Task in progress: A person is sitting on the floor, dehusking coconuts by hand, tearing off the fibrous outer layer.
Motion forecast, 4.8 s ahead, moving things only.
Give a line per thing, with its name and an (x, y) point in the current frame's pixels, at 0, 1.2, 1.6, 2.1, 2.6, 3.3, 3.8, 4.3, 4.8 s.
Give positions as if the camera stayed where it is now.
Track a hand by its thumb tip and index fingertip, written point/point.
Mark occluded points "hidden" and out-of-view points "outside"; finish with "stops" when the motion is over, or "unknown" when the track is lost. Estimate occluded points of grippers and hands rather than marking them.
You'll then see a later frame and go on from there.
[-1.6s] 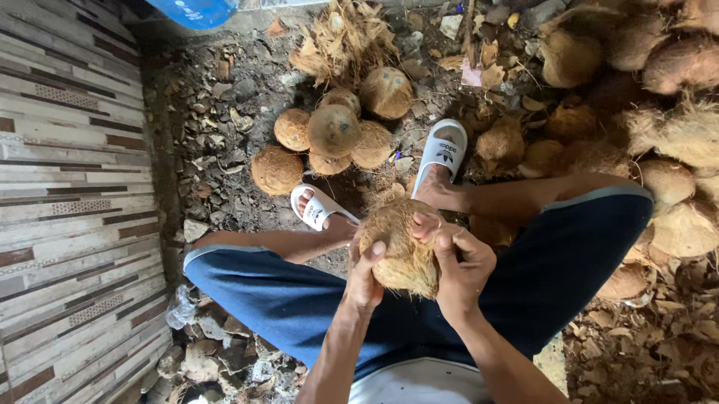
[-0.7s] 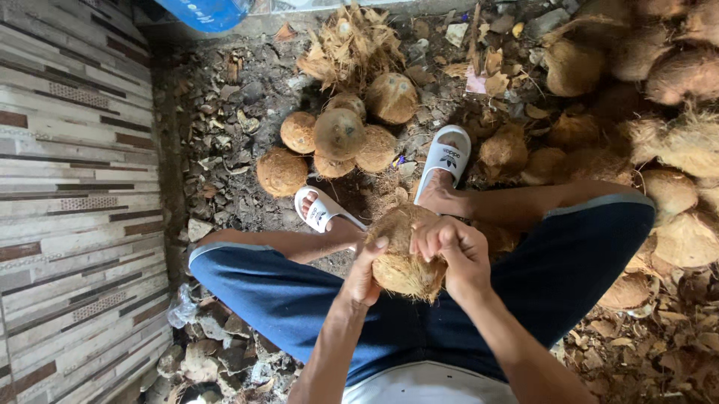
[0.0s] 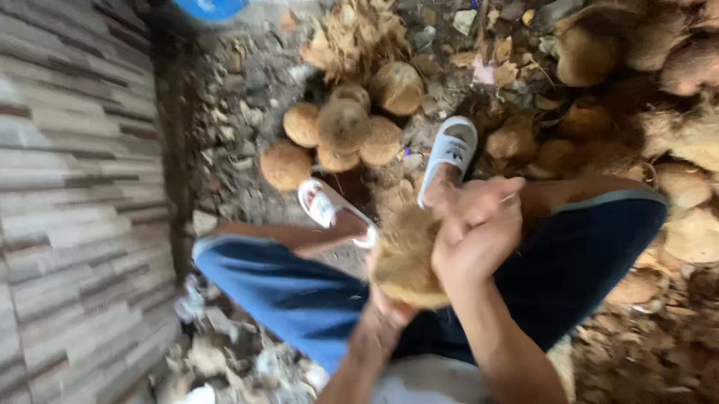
brown fibrous coconut: (409, 258) (385, 228) (393, 221) (388, 229) (389, 260) (402, 255) (406, 276) (408, 256) (408, 271)
left hand: (390, 254)/(410, 238) (369, 221)/(355, 207) (379, 224)/(364, 203) (386, 239)/(364, 203) (378, 270)/(369, 219) (384, 244)/(372, 225) (382, 239)/(405, 244) (424, 283)/(388, 206) (408, 253)/(388, 224)
right hand: (493, 197)/(480, 231) (408, 207)/(404, 213) (421, 197)/(414, 209) (397, 234)/(444, 243) (408, 271)/(438, 300) (431, 273)/(443, 274) (404, 282)/(394, 280) (437, 223)/(424, 221) (428, 255)/(408, 253)

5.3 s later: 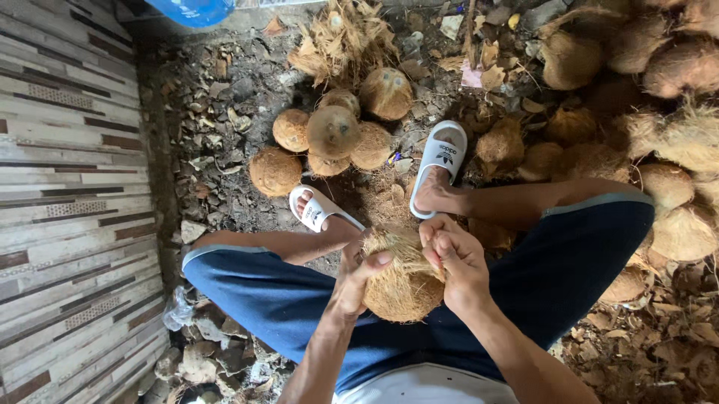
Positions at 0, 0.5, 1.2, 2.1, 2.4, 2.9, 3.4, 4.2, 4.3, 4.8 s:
brown fibrous coconut: (401, 276) (405, 275) (396, 270) (395, 264) (395, 260) (388, 249) (398, 237) (382, 243) (381, 242) (378, 247)
tuft of coconut husk fiber: hidden hidden (430, 250) (437, 232) (445, 209) (444, 202) (455, 201) (468, 188) (473, 179) (476, 176)
left hand: (395, 254)/(369, 224) (402, 255)/(380, 229) (402, 250)/(376, 221) (384, 255)/(377, 216) (377, 257)/(354, 225) (379, 239)/(353, 205) (408, 269)/(366, 204) (376, 262)/(350, 208) (370, 263)/(352, 209) (355, 258)/(357, 209)
right hand: (443, 241)/(432, 273) (435, 248)/(420, 270) (445, 269)/(414, 242) (440, 243)/(429, 225) (440, 219)/(425, 220) (432, 222)/(429, 197) (451, 201)/(435, 222) (464, 202)/(453, 216) (464, 196)/(460, 211) (455, 205)/(438, 214)

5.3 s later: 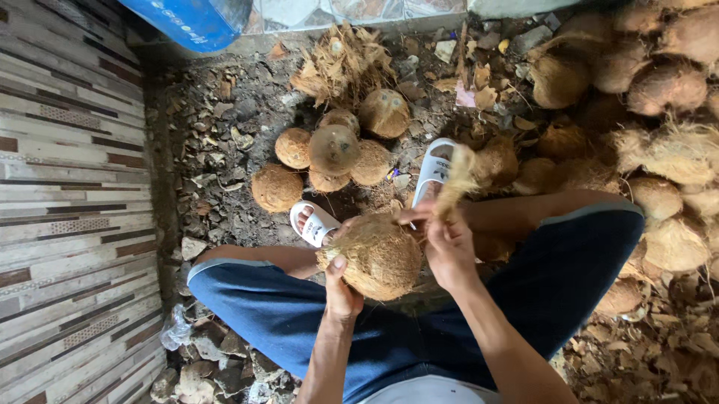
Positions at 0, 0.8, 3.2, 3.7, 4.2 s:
tuft of coconut husk fiber: (457, 181) (487, 162) (354, 35) (350, 47) hidden
left hand: (342, 255)/(351, 216) (341, 240)/(361, 220) unknown
right hand: (447, 225)/(423, 215) (468, 198)/(443, 207) (353, 60)/(356, 42) (332, 85)/(349, 57) (363, 135)/(379, 124)

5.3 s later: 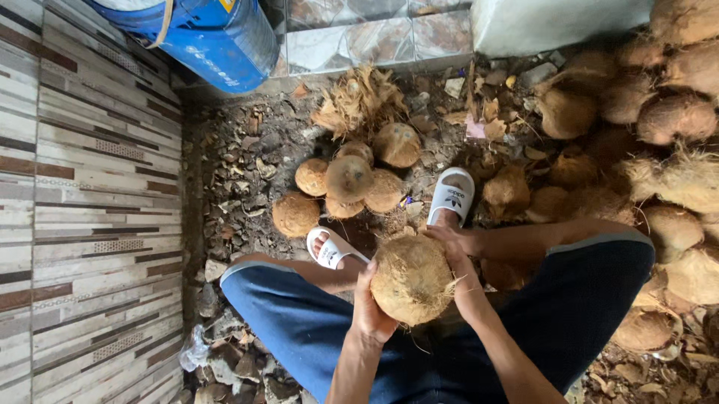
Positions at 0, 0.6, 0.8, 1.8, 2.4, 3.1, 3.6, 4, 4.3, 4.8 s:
brown fibrous coconut: (411, 278) (407, 287) (407, 289) (409, 294) (407, 291) (403, 286) (396, 269) (399, 269) (396, 271) (395, 280)
left hand: (372, 269)/(401, 255) (377, 273)/(399, 261) (379, 274)/(399, 265) (383, 274)/(405, 269) (385, 260)/(403, 265) (376, 258)/(399, 259) (364, 250)/(387, 248) (362, 264)/(385, 254) (364, 263)/(387, 255) (360, 272)/(382, 260)
right hand: (442, 251)/(423, 236) (427, 320)/(423, 294) (428, 326)/(428, 301) (419, 325)/(432, 312) (424, 303)/(431, 305) (417, 286)/(422, 291) (414, 262)/(407, 263) (432, 241)/(419, 253) (420, 258)/(410, 257) (414, 265)/(401, 272)

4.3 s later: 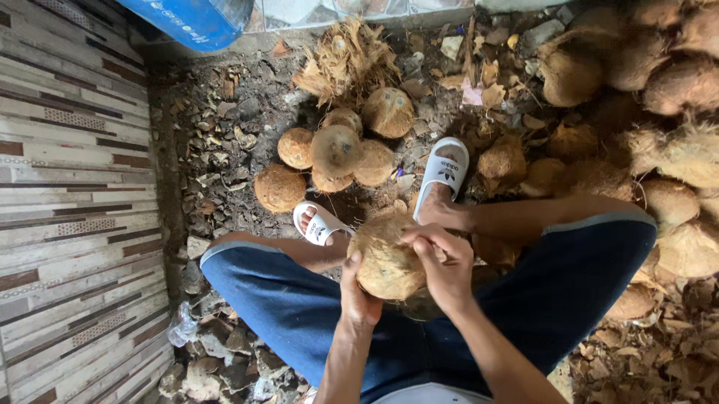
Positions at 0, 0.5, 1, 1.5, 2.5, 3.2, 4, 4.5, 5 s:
brown fibrous coconut: (388, 255) (387, 266) (394, 269) (391, 268) (385, 262) (377, 255) (374, 254) (369, 249) (377, 253)
thin wisp of coconut fibers: hidden hidden hidden hidden hidden hidden (422, 292) (472, 240) (441, 235)
left hand: (353, 247)/(378, 235) (350, 255)/(372, 240) (357, 271)/(376, 245) (352, 274)/(368, 249) (342, 254)/(370, 236) (330, 249)/(353, 233) (324, 249)/(352, 231) (317, 246)/(347, 228) (330, 249)/(356, 231)
right hand: (414, 245)/(403, 243) (408, 254)/(394, 262) (435, 255)/(411, 253) (454, 238)/(444, 237) (439, 235)/(439, 239) (418, 256)/(418, 287) (417, 253)/(425, 279) (484, 225)/(474, 245) (451, 218)/(446, 220)

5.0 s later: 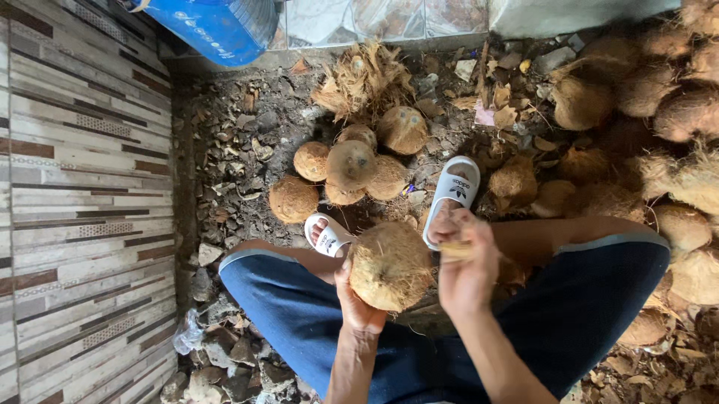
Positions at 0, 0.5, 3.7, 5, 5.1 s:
brown fibrous coconut: (390, 266) (378, 248) hidden (407, 276) (405, 275)
left hand: (344, 261)/(370, 244) (337, 252)/(351, 230) unknown
right hand: (465, 234)/(461, 236) (433, 241)/(424, 225) (380, 133)/(403, 119) (417, 294)/(433, 250) (416, 296)/(424, 268)

